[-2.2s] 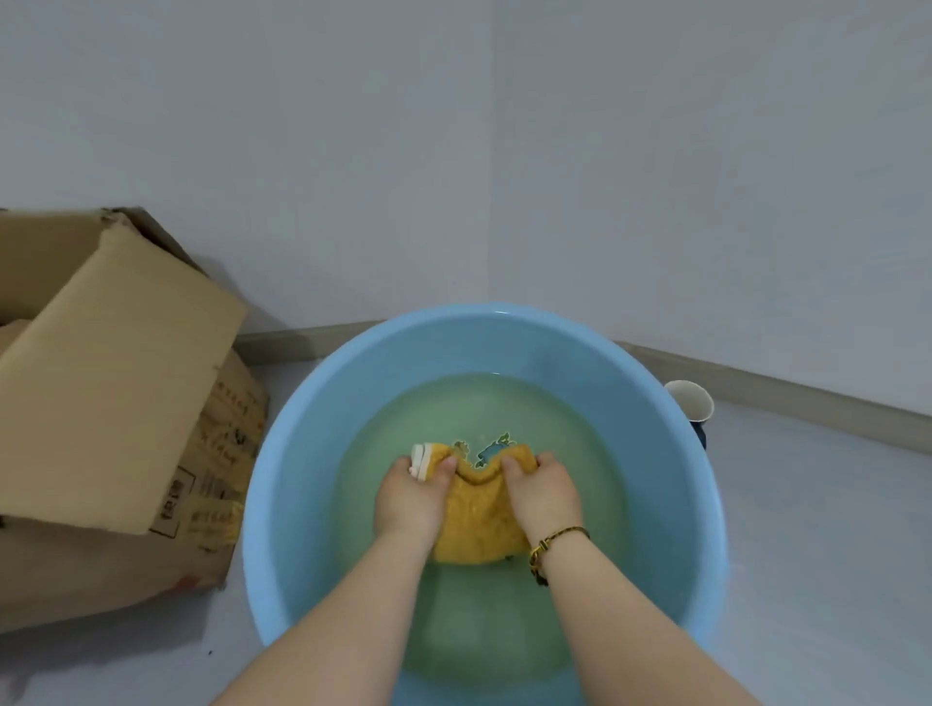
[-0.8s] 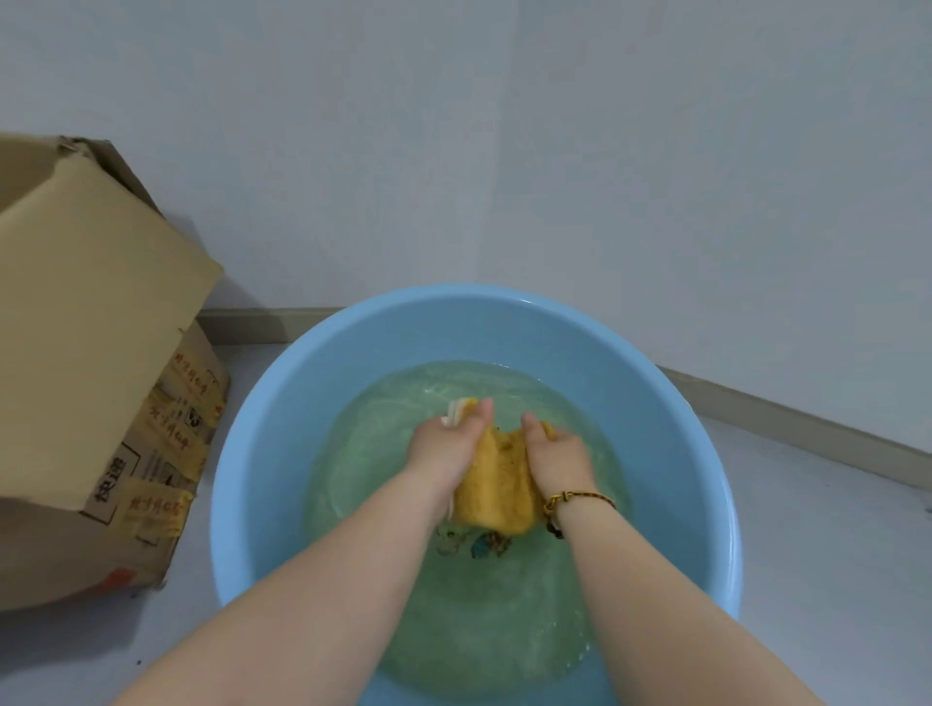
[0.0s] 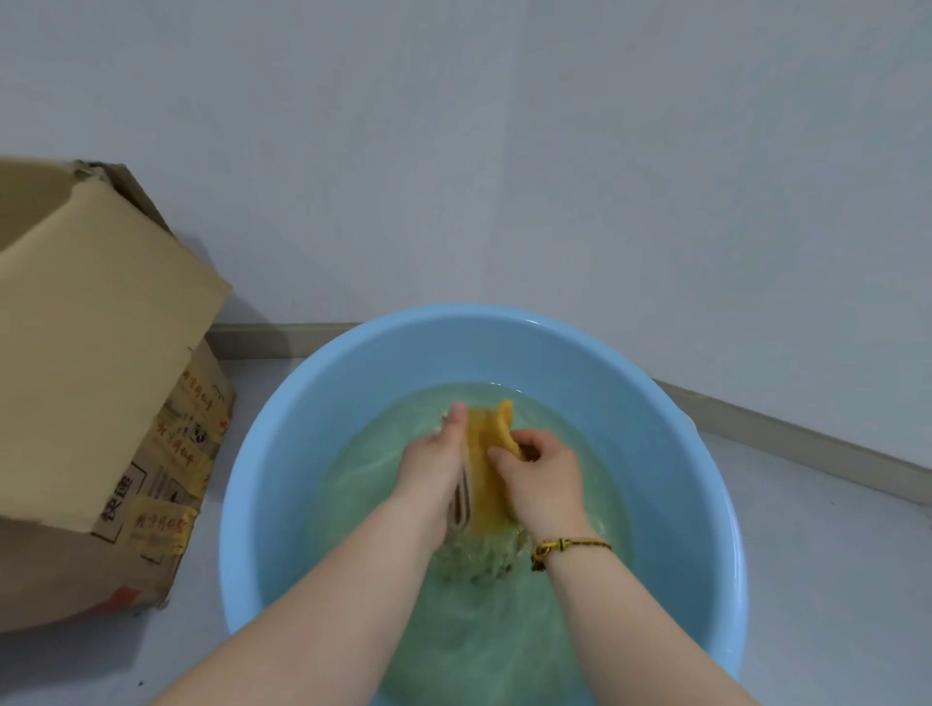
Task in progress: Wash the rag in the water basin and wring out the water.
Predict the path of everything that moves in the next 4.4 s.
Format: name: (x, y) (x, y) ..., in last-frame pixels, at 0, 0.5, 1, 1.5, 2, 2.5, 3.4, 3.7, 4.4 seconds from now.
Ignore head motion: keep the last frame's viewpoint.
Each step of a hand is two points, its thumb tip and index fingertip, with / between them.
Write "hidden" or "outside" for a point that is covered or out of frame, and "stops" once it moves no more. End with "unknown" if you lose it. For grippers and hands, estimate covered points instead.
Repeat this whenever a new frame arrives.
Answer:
yellow rag: (485, 467) (490, 434) (492, 462) (474, 446) (481, 478) (494, 486) (501, 419) outside hidden
left hand: (465, 407)/(475, 435) (469, 377)/(491, 392) (501, 381)/(480, 408) (474, 358)/(485, 404) (501, 406)/(488, 445) (497, 520)/(486, 505) (504, 440)/(483, 354) outside unknown
right hand: (492, 444)/(494, 430) (436, 476)/(515, 384) (528, 474)/(517, 459) (437, 475)/(451, 437) (461, 533)/(469, 503) (500, 420)/(485, 431) (502, 414)/(514, 393) outside unknown

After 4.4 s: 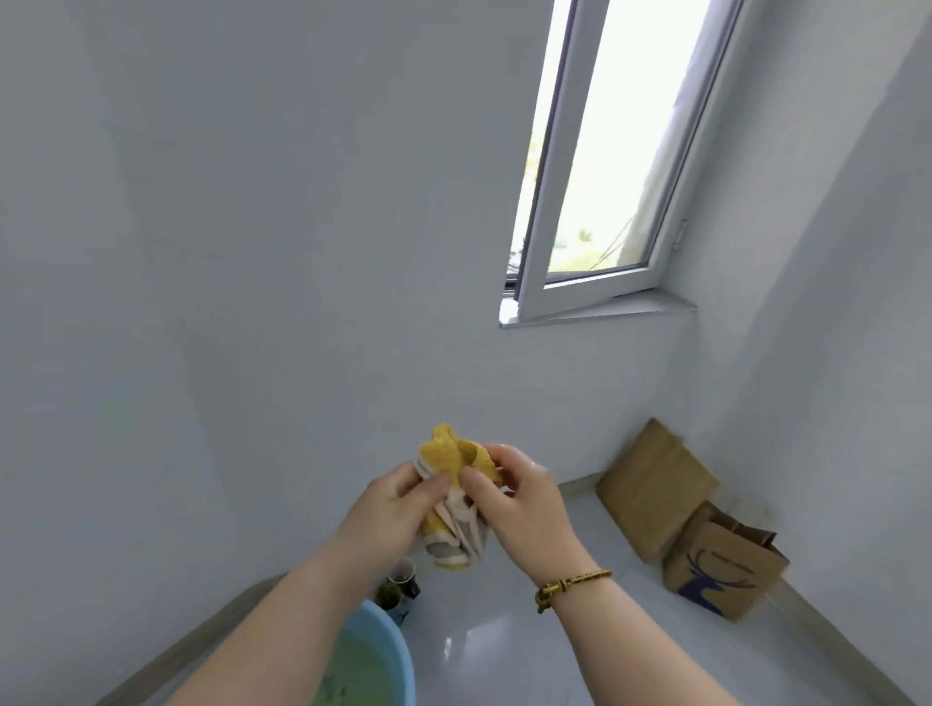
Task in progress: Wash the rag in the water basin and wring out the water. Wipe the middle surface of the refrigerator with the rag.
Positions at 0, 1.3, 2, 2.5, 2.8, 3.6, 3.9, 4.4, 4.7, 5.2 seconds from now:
yellow rag: (454, 492) hidden hidden hidden outside hidden hidden hidden hidden hidden

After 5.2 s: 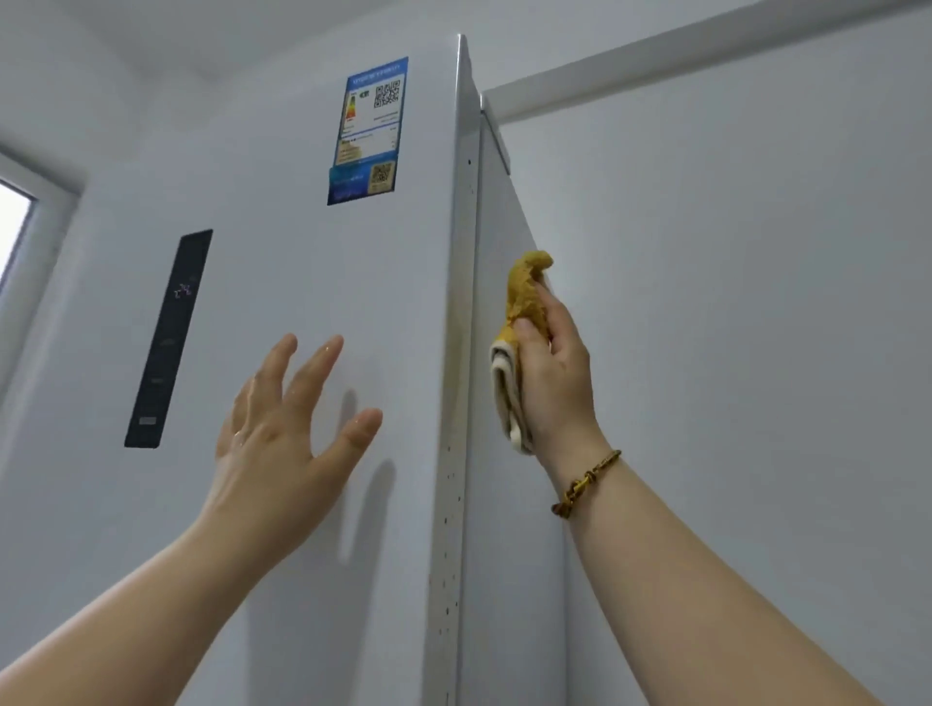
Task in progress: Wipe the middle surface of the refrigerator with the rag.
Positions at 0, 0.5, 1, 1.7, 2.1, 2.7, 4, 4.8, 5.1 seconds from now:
yellow rag: (518, 335) (467, 181) (461, 118) (466, 402) (466, 378) (467, 506) outside (412, 571) (296, 577)
left hand: (377, 412)/(341, 321) (424, 414)/(376, 317) (431, 420)/(375, 315) (426, 397)/(371, 324) (395, 463)/(355, 365) (394, 612)/(328, 511) (358, 605)/(312, 497) (117, 619)/(99, 559) (95, 638)/(97, 570)
right hand: (514, 313)/(514, 266) (458, 156)/(454, 117) (449, 91)/(460, 62) (435, 404)/(465, 316) (447, 364)/(460, 296) (446, 506)/(461, 426) outside (316, 577)/(372, 474) (240, 579)/(267, 494)

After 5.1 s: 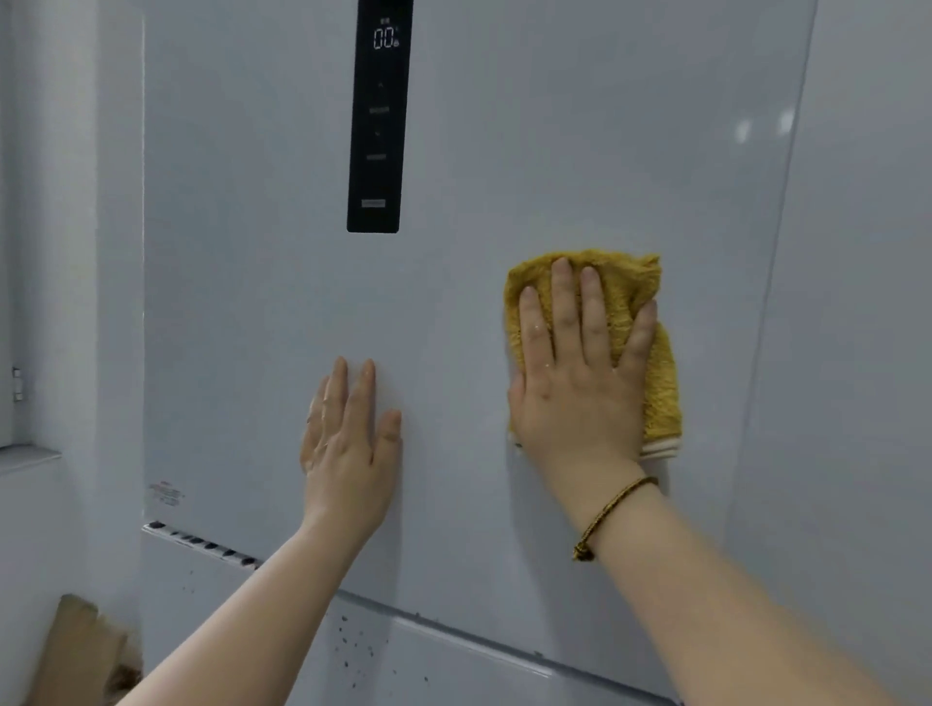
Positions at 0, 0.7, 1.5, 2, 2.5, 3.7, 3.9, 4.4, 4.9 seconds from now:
yellow rag: (593, 354) (644, 473) (372, 550) (162, 531) (81, 595) (194, 574) (235, 593) (410, 653) (380, 652)
middle refrigerator door: (386, 667) (386, 667) (386, 667) outside outside outside outside outside outside
left hand: (385, 399)/(360, 348) (361, 430)/(358, 373) (161, 551)/(138, 508) (136, 573)/(131, 550) (20, 644)/(49, 605) (66, 592)/(110, 562) (70, 600)/(96, 584) (173, 646)/(207, 623) (178, 670)/(215, 626)
right hand: (530, 355)/(546, 283) (580, 471)/(589, 400) (346, 555)/(323, 515) (163, 539)/(157, 488) (7, 611)/(26, 556) (154, 578)/(167, 573) (197, 615)/(204, 605) (391, 680)/(381, 653) (344, 667)/(336, 635)

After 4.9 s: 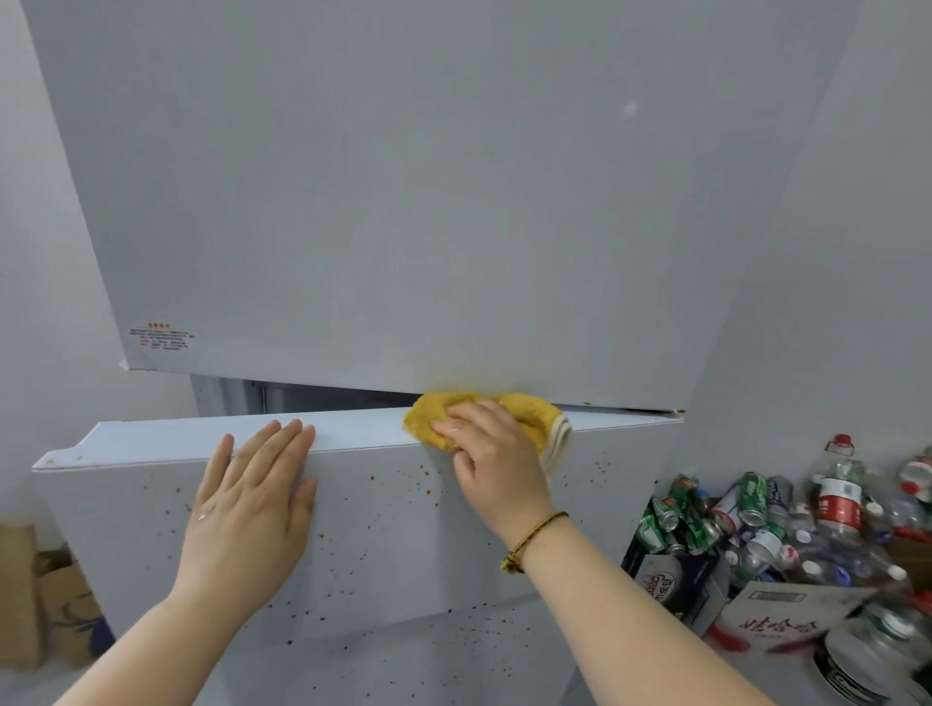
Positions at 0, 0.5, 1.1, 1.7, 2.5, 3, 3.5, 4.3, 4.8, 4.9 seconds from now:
yellow rag: (488, 424) (546, 419) (548, 421) (174, 410) (147, 352) (195, 374) (223, 371) (581, 404) (676, 245) (676, 245)
middle refrigerator door: (386, 536) (387, 543) (396, 532) (399, 526) (398, 487) stops
left hand: (306, 476)/(301, 445) (310, 489)/(307, 455) (161, 434)/(117, 385) (107, 432)/(94, 385) (135, 397)/(125, 379) (101, 396)/(116, 388) (97, 376)/(109, 343) (440, 422)/(423, 357) (449, 416)/(433, 354) (446, 416)/(430, 354)
right hand: (466, 438)/(436, 424) (564, 430)/(533, 428) (530, 427)/(502, 425) (135, 427)/(115, 428) (180, 305)/(159, 300) (171, 381)/(161, 343) (210, 357)/(201, 335) (579, 395)/(585, 375) (673, 256)/(689, 221) (674, 253)/(694, 217)

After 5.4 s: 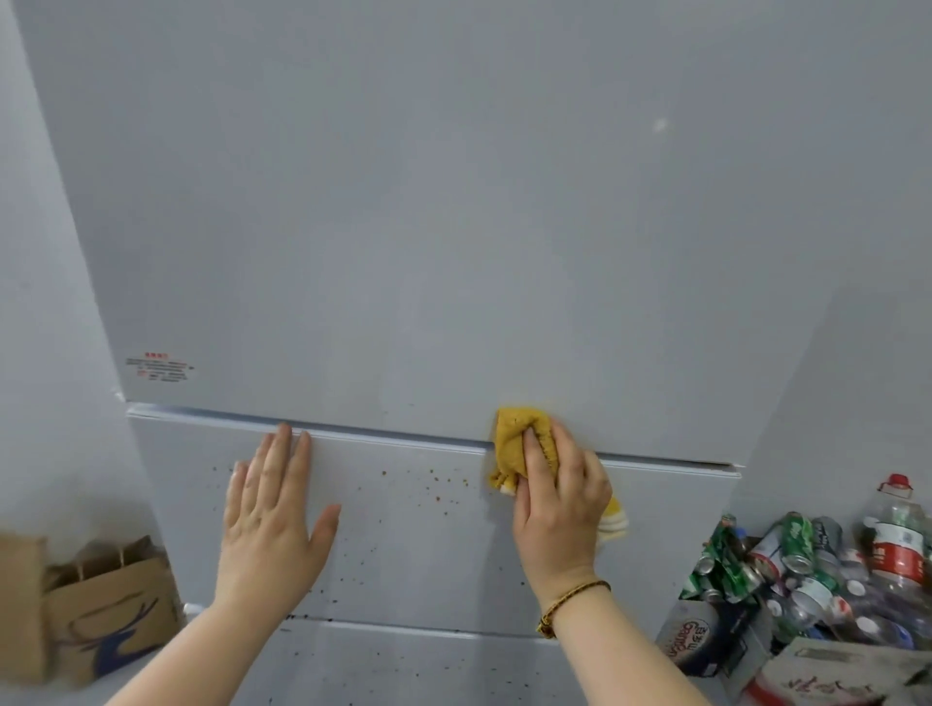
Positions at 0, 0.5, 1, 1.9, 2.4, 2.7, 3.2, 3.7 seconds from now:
yellow rag: (542, 466) (293, 445) (216, 479) (230, 512) (300, 545) (346, 531) (444, 488) (490, 537)
left hand: (332, 500)/(298, 438) (151, 482)/(114, 428) (73, 468)/(132, 425) (107, 488)/(134, 417) (167, 548)/(185, 462) (224, 560)/(231, 478) (312, 564)/(312, 481) (354, 566)/(366, 491)
right hand: (533, 452)/(530, 423) (279, 447)/(258, 414) (196, 478)/(171, 452) (225, 506)/(198, 487) (284, 549)/(254, 527) (332, 528)/(308, 512) (434, 474)/(414, 454) (482, 524)/(455, 512)

